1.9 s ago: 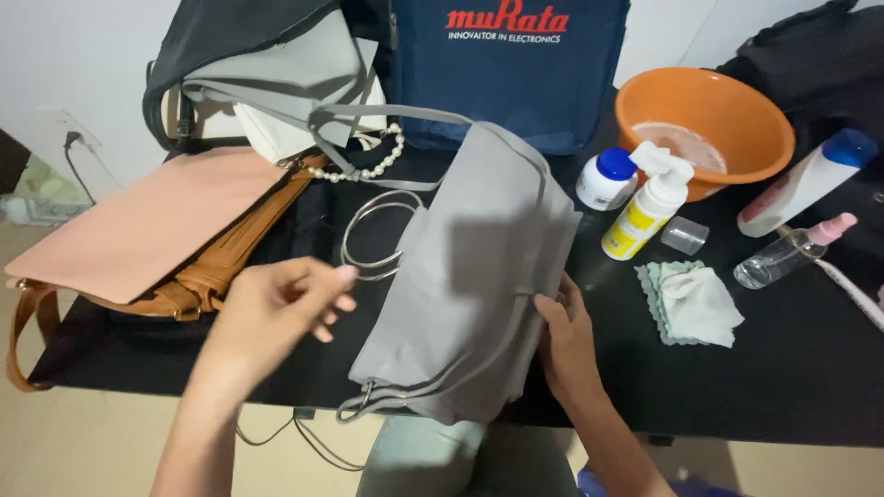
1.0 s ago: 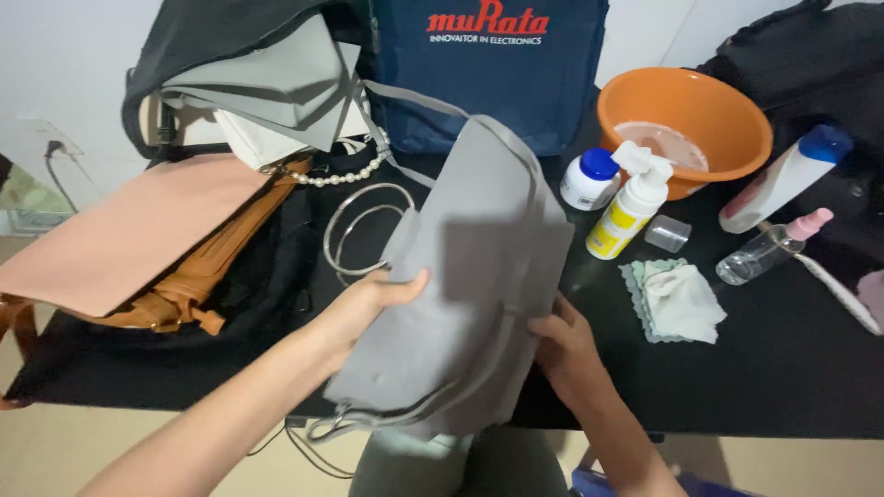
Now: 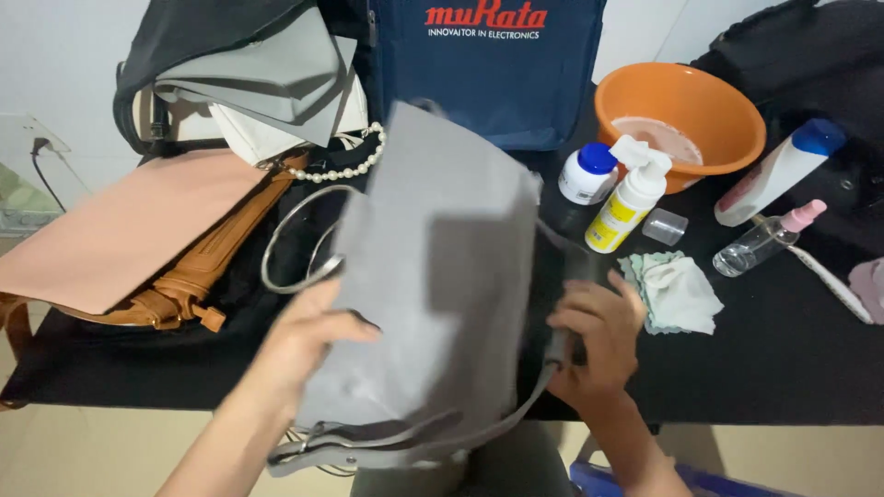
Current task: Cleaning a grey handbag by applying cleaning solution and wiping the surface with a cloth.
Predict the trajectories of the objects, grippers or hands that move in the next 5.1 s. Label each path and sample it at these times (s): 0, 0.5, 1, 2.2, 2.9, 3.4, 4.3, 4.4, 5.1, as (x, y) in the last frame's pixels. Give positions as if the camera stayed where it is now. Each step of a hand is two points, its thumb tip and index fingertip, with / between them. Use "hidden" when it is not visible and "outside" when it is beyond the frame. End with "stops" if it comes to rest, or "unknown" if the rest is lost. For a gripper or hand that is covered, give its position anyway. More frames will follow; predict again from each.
grey handbag with metal ring handles: (431, 290) (393, 239) (476, 280) (485, 272) (464, 212) (454, 180) (458, 191) stops
left hand: (368, 333)/(385, 294) (333, 302)/(364, 270) (469, 358)/(477, 364) (439, 233)/(444, 247) (405, 205)/(402, 153) (420, 162)/(387, 152) (410, 168)/(381, 159) (408, 178)/(382, 159) (455, 245)/(454, 190)
right hand: (541, 350)/(542, 327) (442, 241)/(460, 231) (541, 278)/(548, 266) (550, 305)/(546, 310) (497, 162)/(497, 120) (473, 213)/(480, 233) (478, 233)/(485, 237) (469, 248)/(474, 252) (460, 212)/(448, 164)

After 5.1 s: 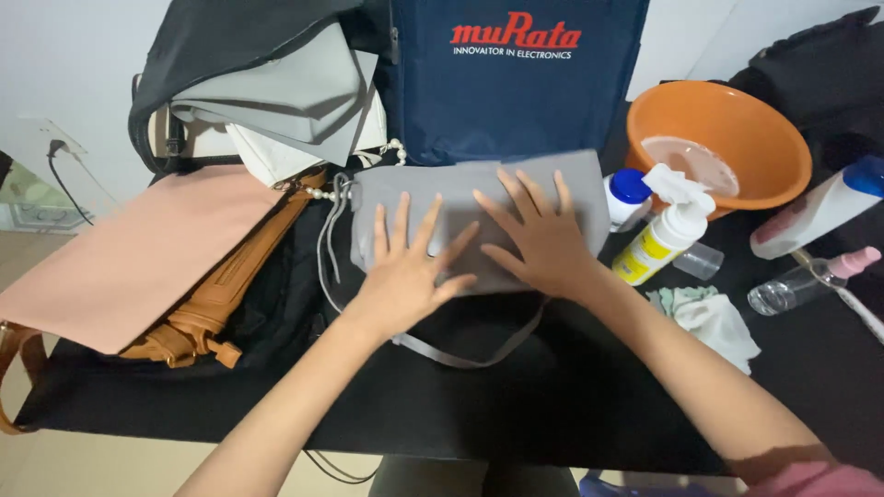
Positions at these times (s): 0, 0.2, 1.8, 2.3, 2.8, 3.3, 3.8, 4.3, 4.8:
grey handbag with metal ring handles: (477, 225) (478, 238) (479, 248) (473, 248) (475, 247) (471, 244) (468, 240) (473, 245) (470, 225)
left hand: (477, 283)/(477, 224) (476, 299)/(476, 242) (408, 208)/(408, 178) (466, 249)/(441, 275) (464, 252)/(447, 270) (461, 251)/(445, 259) (471, 271)/(475, 229) (453, 268)/(460, 229) (399, 273)/(372, 230)
right hand: (482, 246)/(472, 197) (474, 284)/(473, 213) (533, 205)/(507, 173) (582, 174)/(584, 225) (488, 238)/(507, 250) (494, 223)/(490, 238) (481, 250)/(470, 217) (491, 259)/(481, 218) (770, 240)/(716, 206)

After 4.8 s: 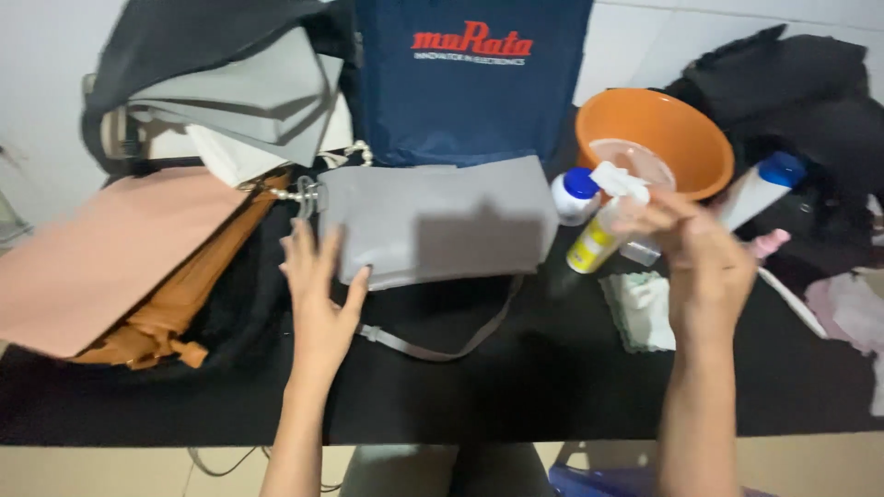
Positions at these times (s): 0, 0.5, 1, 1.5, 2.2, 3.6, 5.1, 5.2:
clear spray bottle with pink nozzle: (753, 254) (753, 254) (812, 283) (524, 392) (578, 317) (441, 241) (559, 189) (566, 190)
left hand: (368, 272)/(340, 230) (374, 268)/(300, 229) (384, 282)/(302, 238) (371, 282)/(313, 248) (389, 296)/(349, 249) (384, 303)/(347, 246) stops
right hand: (688, 226)/(648, 200) (721, 261)/(786, 251) (863, 271)/(828, 263) (561, 322)/(537, 318) (577, 307)/(605, 268) (429, 244)/(415, 199) (552, 189)/(553, 148) (562, 190)/(563, 145)

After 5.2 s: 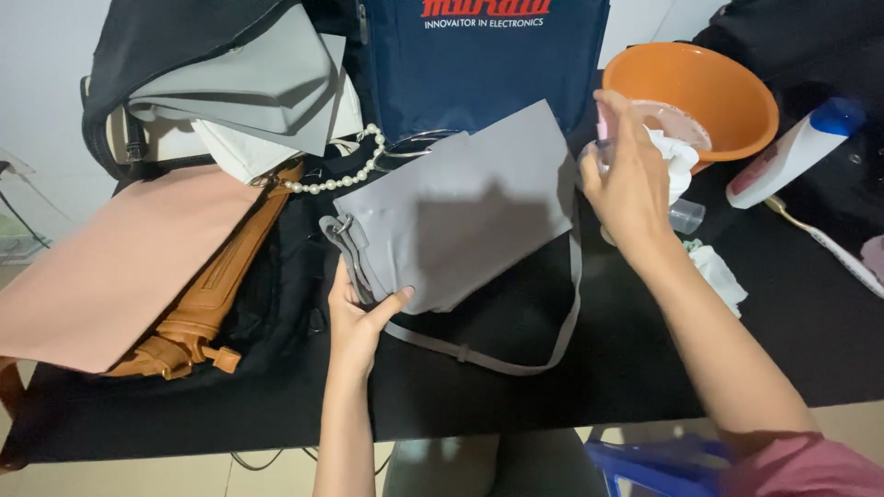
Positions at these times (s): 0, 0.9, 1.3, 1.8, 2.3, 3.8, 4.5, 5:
clear spray bottle with pink nozzle: (604, 152) (655, 215) (604, 272) (610, 274) (484, 250) (827, 234) (826, 248) (826, 248)
white and pale green cloth bundle: (717, 276) (717, 276) (717, 276) (717, 276) (717, 276) (717, 276) (717, 276) (698, 286)
right hand: (597, 153)/(597, 102) (641, 211)/(650, 176) (577, 248)/(619, 229) (580, 277)/(625, 220) (475, 257)/(441, 192) (852, 196)/outside (782, 264)/(818, 245) (711, 236)/(716, 263)

